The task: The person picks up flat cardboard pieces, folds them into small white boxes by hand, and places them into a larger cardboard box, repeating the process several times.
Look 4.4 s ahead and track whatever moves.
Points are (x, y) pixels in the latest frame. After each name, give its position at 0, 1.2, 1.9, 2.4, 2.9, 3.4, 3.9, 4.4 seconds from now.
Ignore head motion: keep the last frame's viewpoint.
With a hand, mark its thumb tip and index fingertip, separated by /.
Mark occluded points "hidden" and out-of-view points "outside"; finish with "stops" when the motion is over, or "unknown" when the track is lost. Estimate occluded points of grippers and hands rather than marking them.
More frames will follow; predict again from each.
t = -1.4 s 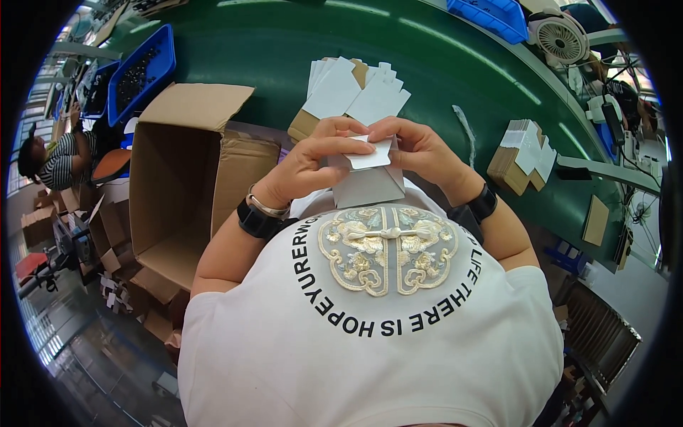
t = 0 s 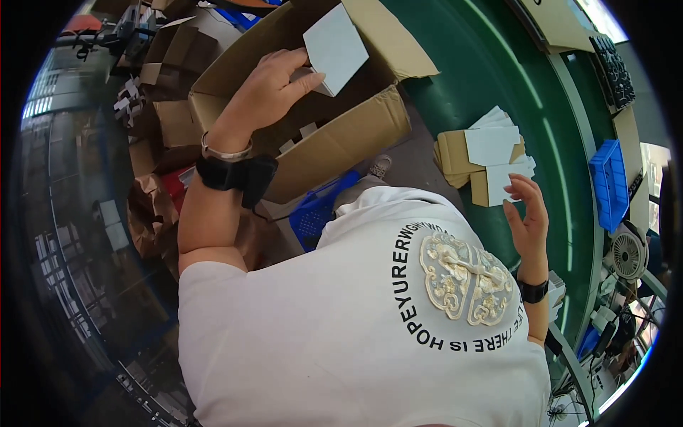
small white cardboard box: (335, 50) (359, 143) hidden hidden hidden hidden hidden hidden
small white cardboard box: (499, 184) (499, 184) (499, 184) (514, 195) (563, 195) (570, 202) (549, 234) (528, 217)
left hand: (322, 82)/(328, 69) (351, 159)/(354, 162) (360, 97)/(362, 98) (491, 206)/(518, 172) (494, 195)/(550, 140) (500, 196)/(552, 132) (487, 197)/(506, 174) (484, 174)/(505, 175)
right hand: (508, 203)/(511, 184) (486, 271)/(491, 255) (507, 245)/(515, 244) (497, 202)/(495, 203) (506, 208)/(558, 192) (516, 192)/(551, 192) (497, 242)/(529, 230) (524, 214)/(529, 182)

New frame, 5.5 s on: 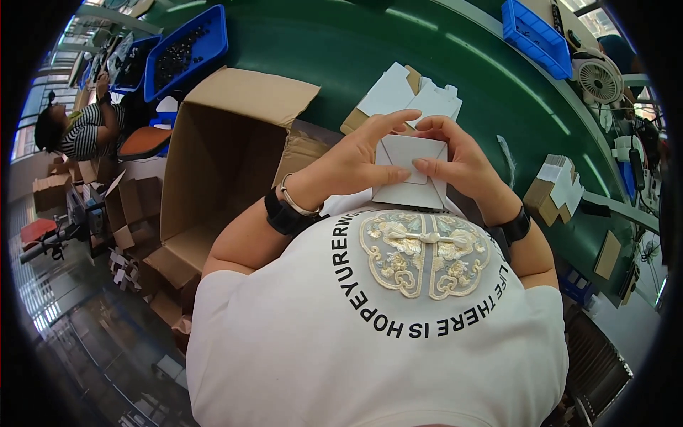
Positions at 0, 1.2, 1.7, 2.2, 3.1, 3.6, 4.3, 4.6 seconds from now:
small white cardboard box: (410, 171) (158, 173) (220, 171) (279, 146) (300, 155) (284, 158) (300, 152) (292, 150)
left hand: (402, 177)/(421, 131) (140, 211)/(145, 184) (216, 185)/(216, 178) (283, 172)/(291, 166) (306, 175)/(307, 176) (286, 176)/(285, 170) (301, 152)/(302, 144) (282, 178)/(282, 176)
right hand: (419, 160)/(411, 139) (434, 174)/(421, 146) (446, 189)/(442, 173) (450, 207)/(444, 188) (444, 216)/(443, 195) (443, 206)/(440, 186) (443, 211)/(438, 190) (439, 204)/(434, 181)

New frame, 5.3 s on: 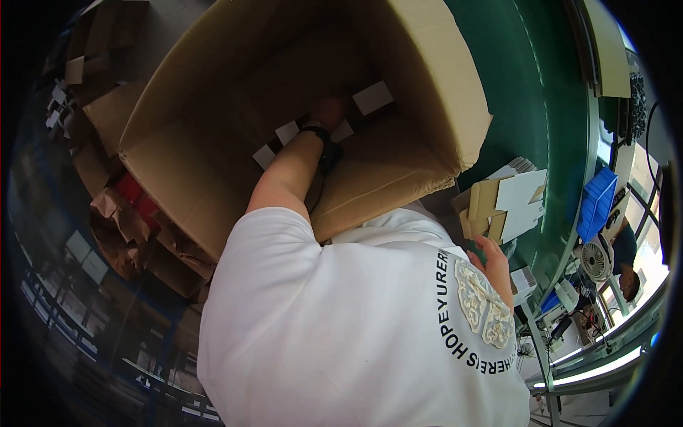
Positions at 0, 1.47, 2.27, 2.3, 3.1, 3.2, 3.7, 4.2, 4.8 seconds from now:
small white cardboard box: (518, 221) (518, 221) (518, 221) (518, 221) (523, 212) (531, 231) (509, 232) (534, 220) (556, 249)
left hand: (339, 103)/(338, 104) (368, 107)/(374, 94) (368, 86)/(373, 82) (393, 91)/(400, 88) (490, 203)/(531, 175) (494, 216)/(539, 190) (500, 211)/(516, 184) (499, 221)/(535, 197) (502, 228)/(567, 212)
right hand: (471, 255)/(477, 238) (467, 258)/(473, 243) (484, 225)/(487, 220) (485, 220)/(487, 215) (495, 219)/(508, 203) (501, 230)/(529, 212) (485, 215)/(489, 202) (514, 214)/(524, 201) (509, 236)/(556, 217)

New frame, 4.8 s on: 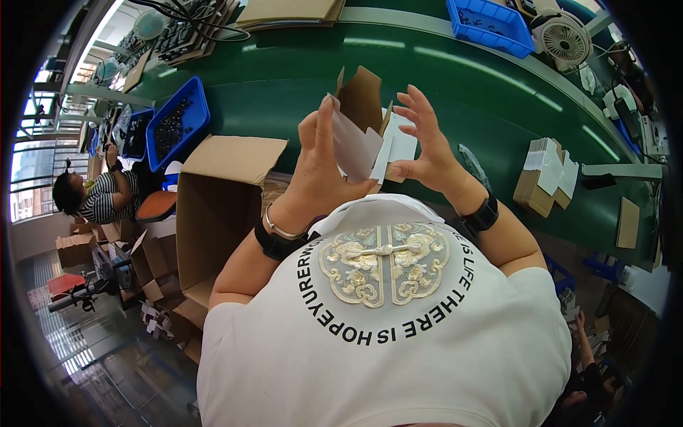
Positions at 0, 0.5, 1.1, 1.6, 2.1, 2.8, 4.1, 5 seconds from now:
small white cardboard box: (359, 128) (363, 119) (364, 179) (357, 179) (363, 186) (367, 193) (250, 226) (277, 267)
left hand: (369, 179)/(330, 98) (371, 167)/(317, 110) (341, 184)/(333, 155) (348, 177)/(353, 112) (362, 174)/(375, 143) (362, 191)/(361, 143) (271, 239)/(271, 232) (292, 255)/(294, 254)
right hand: (383, 175)/(409, 93) (371, 155)/(400, 84) (391, 190)/(380, 138) (379, 173)/(366, 141) (372, 188)/(360, 157) (375, 185)/(369, 164) (435, 180)/(422, 168) (445, 200)/(434, 183)

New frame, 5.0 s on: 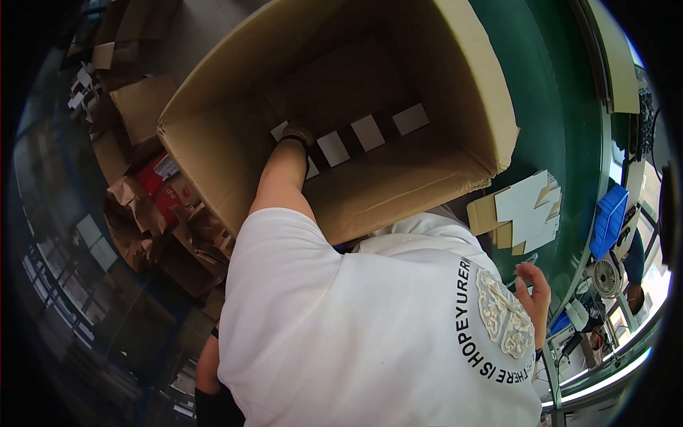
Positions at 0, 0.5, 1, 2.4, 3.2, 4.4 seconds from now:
small white cardboard box: (510, 202) (510, 202) (511, 186) (576, 240) (536, 269) (522, 250)
left hand: (307, 131)/(307, 129) (323, 116)/(325, 113) (490, 202)/(512, 170) (534, 223)/(592, 232) (507, 245)/(521, 231) (518, 228)/(535, 222)
right hand: (520, 282)/(524, 266) (509, 256)/(512, 247) (485, 222)/(485, 217) (538, 225)/(570, 216) (515, 271)/(537, 262) (520, 246)/(526, 216)

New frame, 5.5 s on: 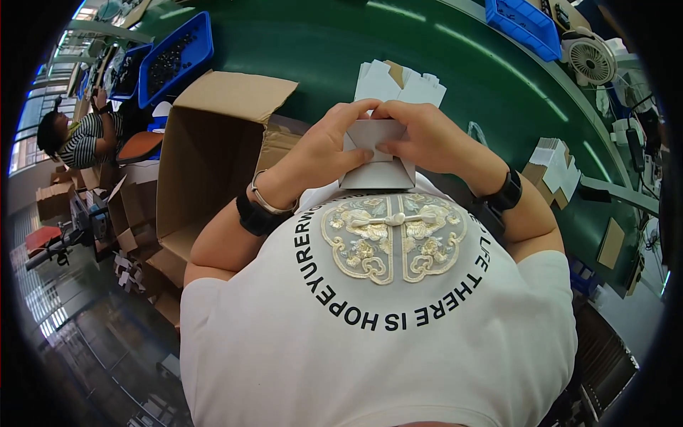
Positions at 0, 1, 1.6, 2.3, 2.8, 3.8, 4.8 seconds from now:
small white cardboard box: (376, 155) (210, 144) (272, 163) (274, 187) hidden hidden hidden
small white cardboard box: hidden (383, 104) (383, 104) (383, 104) (383, 104) (401, 86) (392, 57)
left hand: (371, 154)/(378, 103) (188, 170)/(193, 146) (271, 191)/(273, 190) (280, 198)/(282, 194) (317, 144)/(333, 122) (390, 153)/(401, 45) (403, 120)/(326, 25)
right hand: (381, 148)/(372, 121) (437, 120)/(420, 104) (475, 155)/(460, 141) (480, 179)/(469, 161) (454, 133)/(453, 138) (407, 131)/(415, 54) (392, 102)/(434, 51)

